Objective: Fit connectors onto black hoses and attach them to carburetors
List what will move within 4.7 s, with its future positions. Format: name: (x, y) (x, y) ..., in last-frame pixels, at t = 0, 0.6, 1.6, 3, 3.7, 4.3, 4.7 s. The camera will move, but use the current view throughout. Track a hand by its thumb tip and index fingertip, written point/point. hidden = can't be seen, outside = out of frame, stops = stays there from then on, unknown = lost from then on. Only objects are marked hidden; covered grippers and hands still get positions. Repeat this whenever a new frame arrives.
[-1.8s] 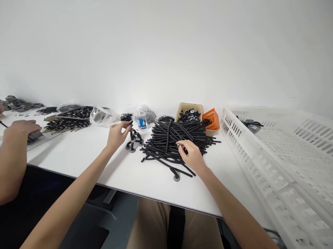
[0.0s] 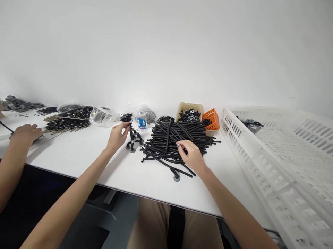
left hand: (129, 127)/(130, 124) (130, 128)/(131, 124) (131, 128)/(131, 124) (130, 128)/(131, 124) (131, 128)/(130, 124) (137, 154)/(140, 150) (136, 160)/(138, 156)

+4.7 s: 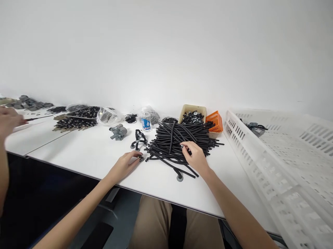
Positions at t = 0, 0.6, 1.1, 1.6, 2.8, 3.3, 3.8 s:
gray metal carburetor: (118, 131) (117, 132) (100, 158) (154, 182) (182, 177) stops
left hand: (140, 159)/(142, 155) (116, 135)/(110, 136) (97, 151)/(92, 163) (159, 170)/(151, 178) (185, 173)/(177, 170) (191, 180)/(183, 160) (191, 176)/(185, 163)
right hand: (184, 147)/(180, 146) (184, 147)/(180, 146) (183, 150)/(179, 149) (184, 178)/(180, 179) (193, 168)/(193, 162) (192, 169)/(193, 161) (191, 170)/(190, 159)

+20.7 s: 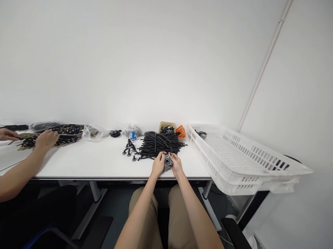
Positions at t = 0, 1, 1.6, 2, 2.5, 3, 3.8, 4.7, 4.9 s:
black rubber hose: (156, 142) (156, 142) (156, 142) (156, 142) (156, 142) (153, 141) (197, 150) (188, 145) (186, 146)
right hand: (170, 155)/(169, 154) (171, 150)/(172, 150) (172, 152)/(171, 151) (173, 152)/(172, 150) (160, 137)/(159, 137) (152, 137)/(152, 137) (203, 155)/(199, 150) (184, 154)/(185, 156) (184, 155)/(185, 160)

